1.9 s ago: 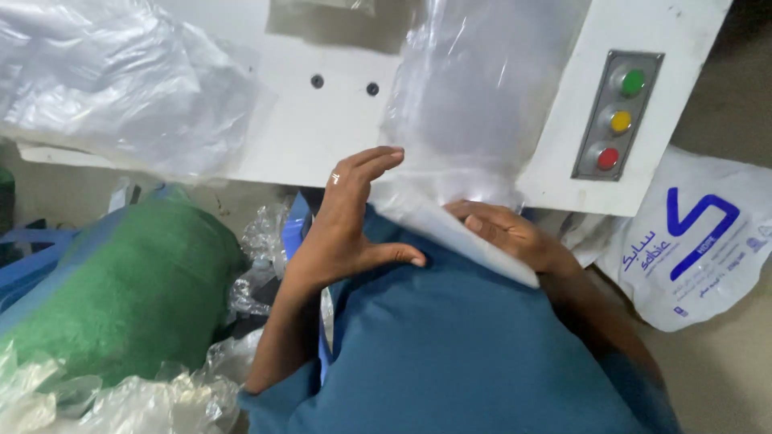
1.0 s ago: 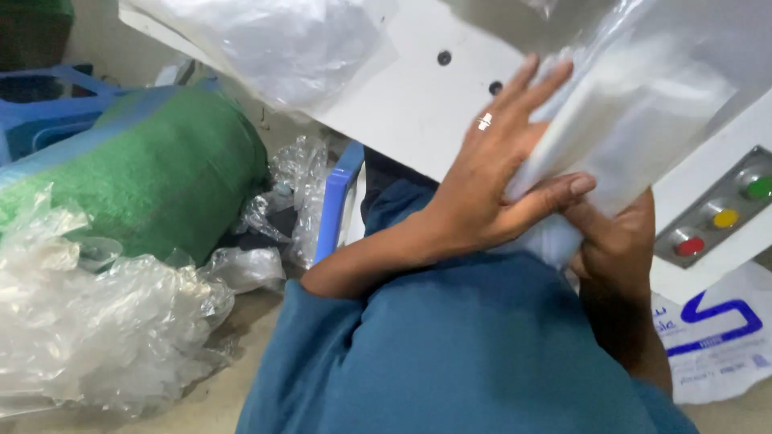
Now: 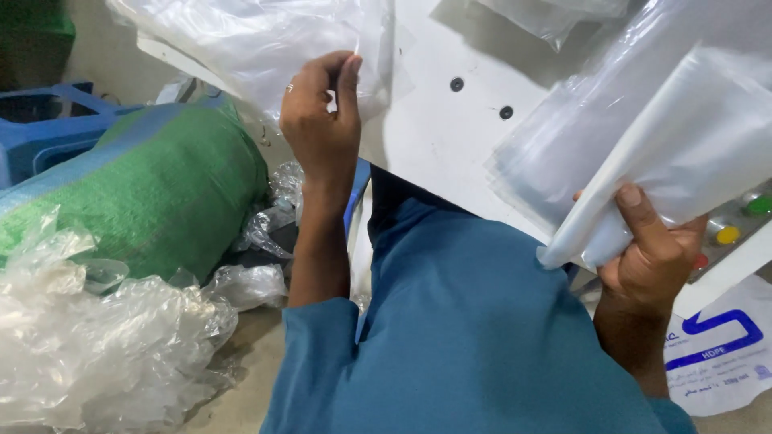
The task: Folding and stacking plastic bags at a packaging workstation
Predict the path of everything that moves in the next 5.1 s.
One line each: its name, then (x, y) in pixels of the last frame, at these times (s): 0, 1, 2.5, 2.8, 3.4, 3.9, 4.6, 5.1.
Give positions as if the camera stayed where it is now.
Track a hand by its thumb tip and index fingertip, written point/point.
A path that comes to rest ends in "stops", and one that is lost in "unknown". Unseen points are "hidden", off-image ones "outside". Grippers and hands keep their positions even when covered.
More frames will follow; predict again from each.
folded bundle of clear plastic bags: (669, 151) (642, 152) (541, 136) (564, 197) (559, 211) (559, 211) (559, 211) (610, 177)
stack of clear plastic bags: (603, 108) (603, 108) (603, 108) (603, 108) (770, 95) (592, 266) (647, 144) outside
single clear plastic bag: (302, 48) (295, 27) (619, 146) (660, 247) (668, 266) (668, 266) (668, 266) (660, 179)
left hand: (351, 63)/(349, 62) (278, 41)/(288, 48) (675, 263)/(699, 243) (678, 258)/(692, 238) (703, 217)/(691, 144) (568, 258)/(534, 267) (607, 192)/(592, 110) (569, 183)/(567, 186)
right hand: (625, 188)/(688, 149) (608, 197)/(654, 150) (610, 224)/(600, 187) (651, 226)/(663, 208) outside (632, 282)/(600, 225) (629, 204)/(679, 165) outside

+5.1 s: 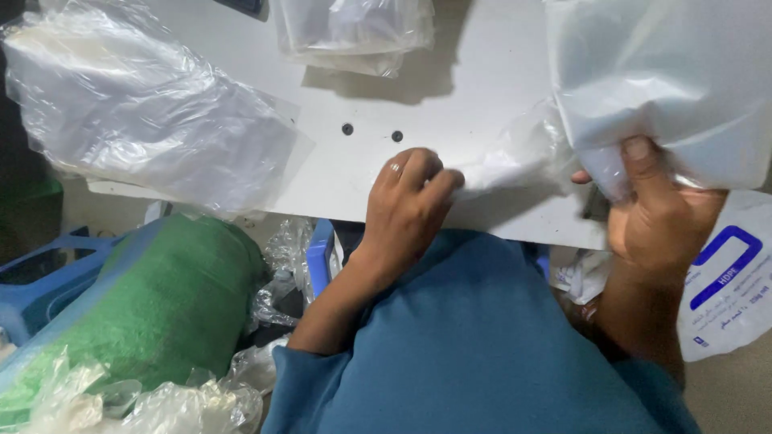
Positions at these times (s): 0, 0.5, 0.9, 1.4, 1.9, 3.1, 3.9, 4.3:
stack of clear plastic bags: (657, 90) (461, 129) (465, 134) (460, 130) (429, 165) (497, 157) (477, 164) (463, 187)
single clear plastic bag: (507, 157) (532, 100) (532, 100) hidden hidden hidden hidden hidden
single clear plastic bag: hidden hidden hidden hidden hidden (187, 144) (188, 137) (231, 112)
left hand: (451, 182)/(449, 186) (441, 160)/(430, 120) (446, 173)/(443, 130) (450, 175)/(443, 129) (394, 193)/(352, 133) (258, 145)/(229, 146) (253, 154)/(249, 163) (260, 132)/(260, 134)
right hand: (630, 142)/(689, 95) (486, 154)/(508, 115) (403, 206)/(399, 168) (480, 131)/(523, 127) (471, 189)/(491, 149) (538, 162)/(549, 161) (533, 167)/(537, 171) (506, 220)/(517, 185)

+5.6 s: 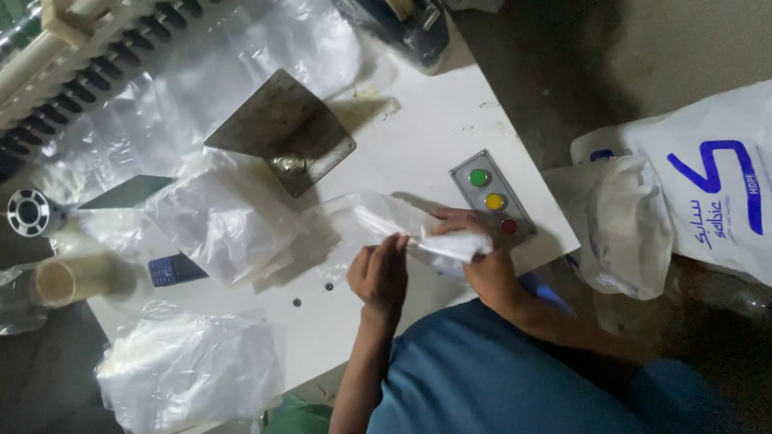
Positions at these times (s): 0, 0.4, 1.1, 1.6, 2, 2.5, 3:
stack of clear plastic bags: (422, 235) (386, 201) (414, 251) (423, 264) (432, 257) (422, 250) (363, 214)
single clear plastic bag: (356, 229) (377, 198) (416, 228) (421, 257) (430, 256) (420, 250) (365, 214)
left hand: (408, 236)/(399, 234) (448, 218)/(441, 217) (405, 205)/(399, 173) (398, 230)/(390, 218) (400, 234)/(392, 223) (396, 233)/(379, 232) (379, 241)/(379, 250)
right hand: (440, 249)/(433, 236) (435, 216)/(425, 215) (411, 198)/(399, 175) (416, 228)/(400, 185) (420, 225)/(400, 199) (403, 211)/(397, 197) outside/(425, 10)

